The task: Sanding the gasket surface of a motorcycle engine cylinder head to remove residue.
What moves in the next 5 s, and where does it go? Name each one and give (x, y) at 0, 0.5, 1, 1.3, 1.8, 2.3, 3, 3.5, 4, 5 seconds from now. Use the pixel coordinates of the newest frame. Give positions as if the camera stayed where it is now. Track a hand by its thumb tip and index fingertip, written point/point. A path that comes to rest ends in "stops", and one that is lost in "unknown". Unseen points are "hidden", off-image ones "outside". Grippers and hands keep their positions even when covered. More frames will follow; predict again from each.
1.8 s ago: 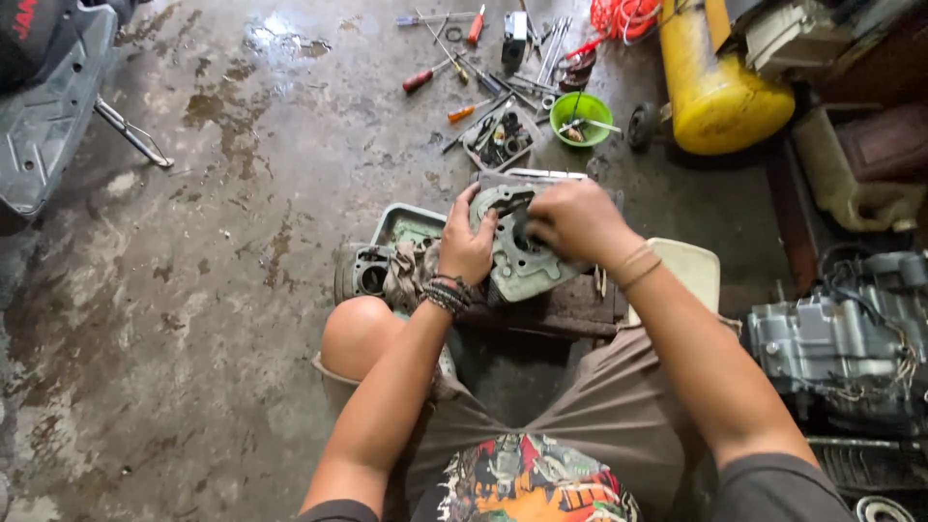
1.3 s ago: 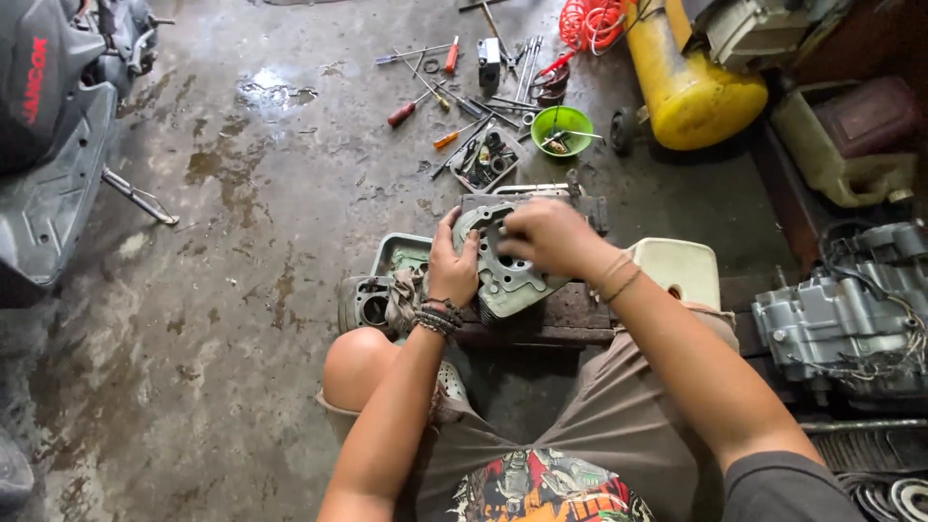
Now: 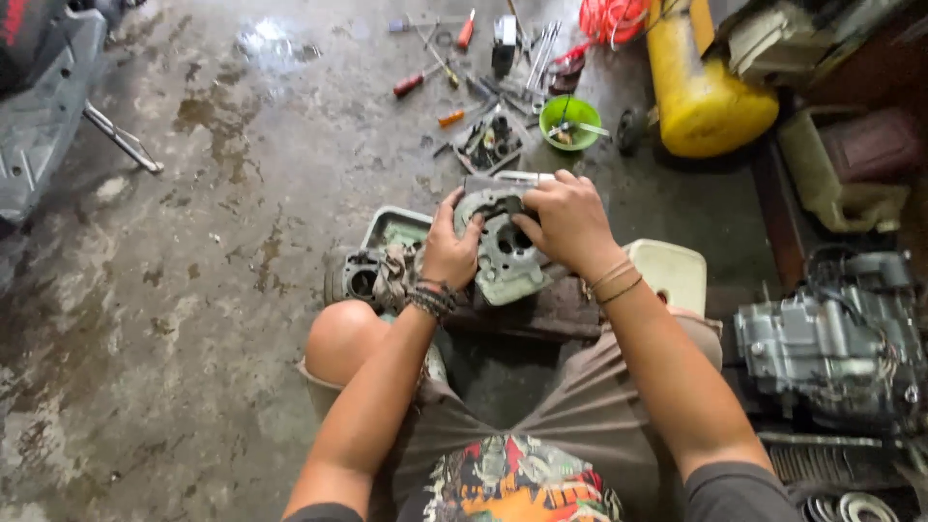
dark sandpaper piece: (516, 209) (526, 197) (503, 217) (505, 217) (500, 221) (517, 194) (489, 224) (530, 196) (529, 211) (495, 237)
left hand: (479, 215)/(463, 186) (480, 216)/(463, 187) (480, 216)/(462, 187) (479, 216)/(462, 187) (468, 212)/(461, 187) (468, 210)/(462, 187) (465, 208)/(461, 186) (466, 210)/(458, 182) (496, 225)/(492, 223) (448, 217)/(445, 189)
right hand: (519, 221)/(533, 215) (527, 213)/(539, 208) (512, 232)/(520, 222) (514, 227)/(525, 219) (504, 231)/(518, 228) (520, 207)/(534, 209) (491, 235)/(509, 238) (537, 193)/(553, 206) (540, 201)/(535, 224) (496, 252)/(488, 242)

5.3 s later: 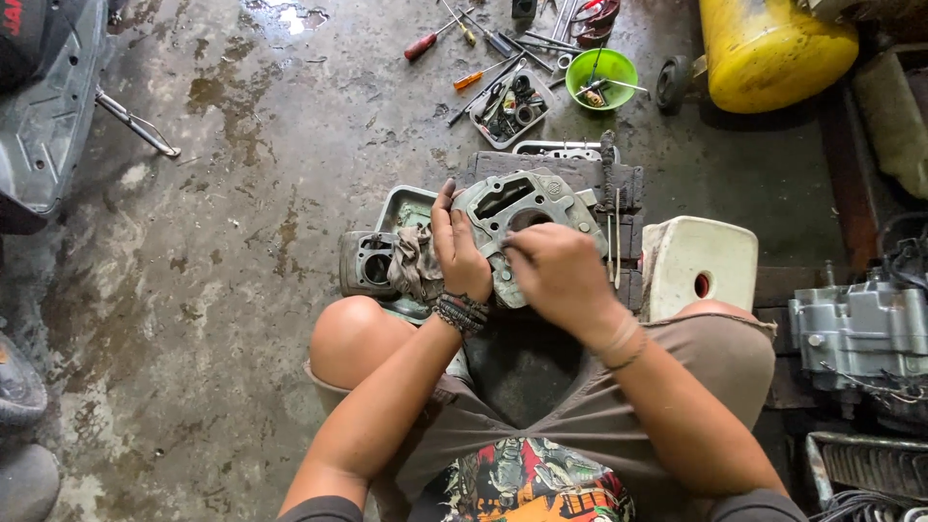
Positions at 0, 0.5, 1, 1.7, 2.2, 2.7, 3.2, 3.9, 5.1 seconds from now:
grey metal cylinder head: (522, 235) (524, 233) (519, 232) (524, 236) (529, 226) (529, 221) (530, 219) (538, 216) (540, 213)
dark sandpaper piece: (505, 245) (522, 221) (520, 218) (584, 188) (577, 155) (526, 215) hidden hidden hidden
left hand: (454, 212)/(449, 181) (460, 216)/(455, 192) (462, 212)/(458, 189) (480, 210)/(457, 182) (488, 227)/(481, 198) (469, 205)/(468, 181) (477, 205)/(472, 178) (479, 208)/(479, 179) (489, 209)/(483, 178)
right hand: (506, 251)/(502, 247) (519, 229)/(527, 226) (519, 238)/(515, 229) (584, 193)/(582, 195) (582, 162)/(572, 164) (523, 221)/(531, 216) (502, 250)/(524, 214) (510, 235)/(530, 205) (527, 222)/(527, 222)

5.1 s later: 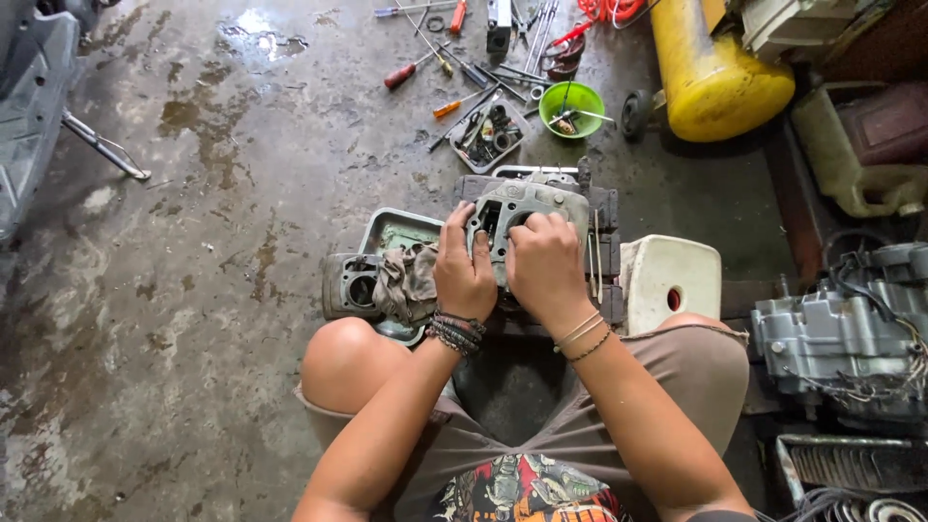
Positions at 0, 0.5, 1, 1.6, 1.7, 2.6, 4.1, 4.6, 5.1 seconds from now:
dark sandpaper piece: hidden hidden (540, 225) (514, 231) (511, 231) (521, 228) (528, 261) (530, 271) (525, 275)
left hand: (480, 232)/(473, 203) (480, 233)/(472, 205) (474, 231)/(472, 202) (480, 232)/(475, 204) (477, 233)/(474, 205) (480, 234)/(473, 206) (507, 266)/(508, 267) (524, 273)/(523, 276) (523, 281)/(522, 275)
right hand: (514, 244)/(514, 244) (503, 255)/(519, 237) (544, 229)/(546, 221) (512, 242)/(509, 236) (508, 241)/(506, 234) (520, 241)/(519, 234) (547, 257)/(555, 250) (530, 280)/(539, 271) (530, 284)/(534, 282)

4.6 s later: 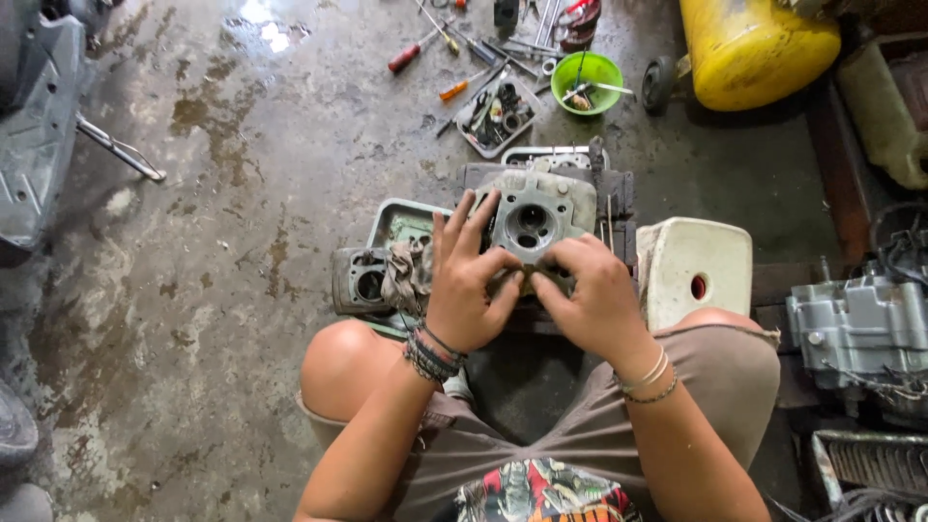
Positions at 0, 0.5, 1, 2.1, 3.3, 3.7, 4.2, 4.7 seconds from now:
dark sandpaper piece: (531, 268) (526, 273) (519, 274) (524, 265) (524, 269) (547, 265) (571, 237) (520, 220)
small olive sandpaper scrap: hidden hidden hidden hidden hidden (494, 260) (466, 234) (469, 223)
left hand: (523, 271)/(523, 274) (524, 279)/(522, 274) (516, 277)/(519, 280) (517, 268)/(522, 274) (523, 274)/(528, 282) (501, 256)/(512, 279) (465, 234)/(472, 245) (471, 224)/(459, 194)
right hand: (532, 278)/(542, 268) (531, 282)/(537, 280) (518, 282)/(525, 286) (525, 269)/(530, 272) (528, 271)/(532, 290) (548, 253)/(534, 271) (576, 242)/(561, 242) (519, 234)/(526, 220)

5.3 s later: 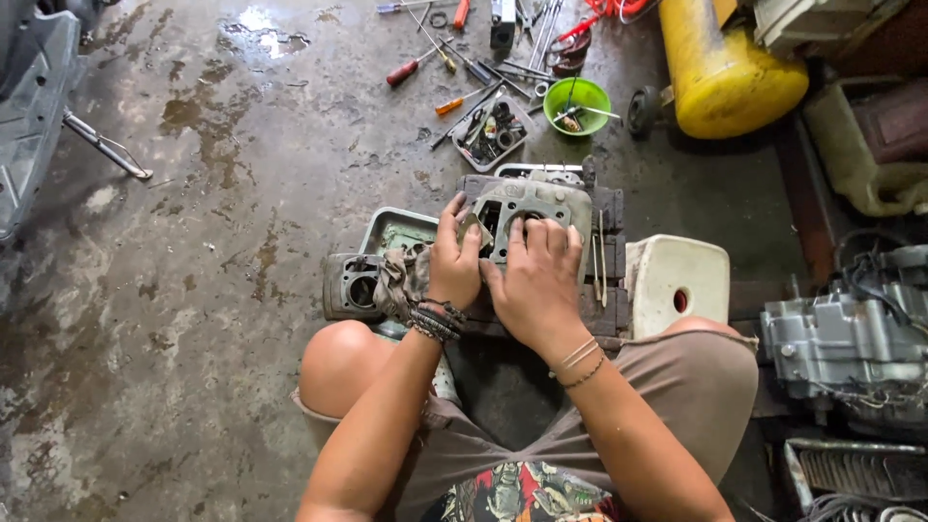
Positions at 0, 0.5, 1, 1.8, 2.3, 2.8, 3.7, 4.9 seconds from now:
small olive sandpaper scrap: (473, 229) (475, 231) (480, 237) (480, 237) (485, 240) (485, 234) (489, 236) (493, 237)
left hand: (473, 229)/(462, 194) (473, 235)/(462, 195) (477, 237)/(463, 198) (480, 237)/(467, 202) (485, 241)/(462, 201) (487, 236)/(465, 199) stops
right hand: (481, 264)/(517, 225) (490, 262)/(515, 233) (492, 259)/(519, 225) (498, 254)/(520, 217) (501, 262)/(518, 225) (495, 241)/(518, 204) (502, 243)/(519, 209) (538, 219)/(541, 213)

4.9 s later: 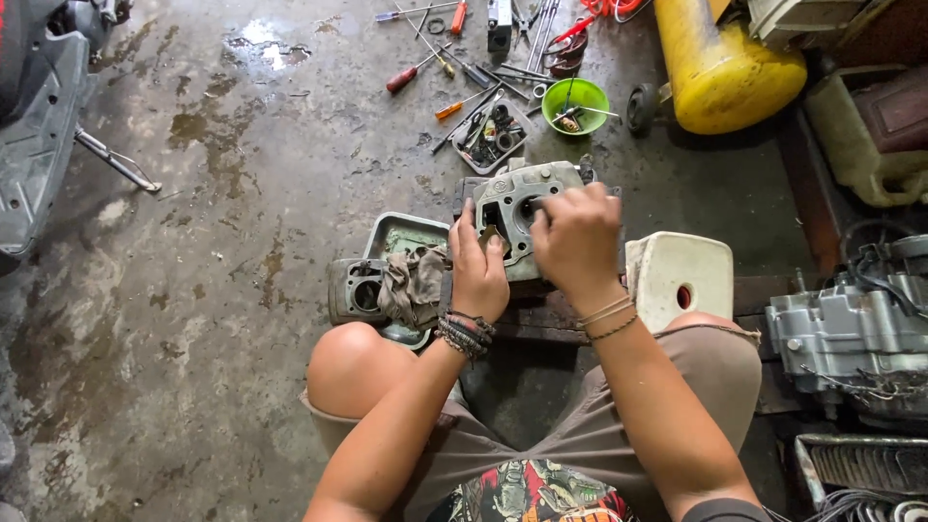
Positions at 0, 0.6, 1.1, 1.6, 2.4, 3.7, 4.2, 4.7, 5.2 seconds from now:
right hand: (537, 218)/(540, 213) (507, 244)/(521, 216) (503, 235)/(522, 207) (504, 244)/(520, 215) (499, 236)/(523, 203) (503, 235)/(529, 207) (502, 240)/(530, 212) (507, 235)/(533, 209) (503, 235)/(531, 204)

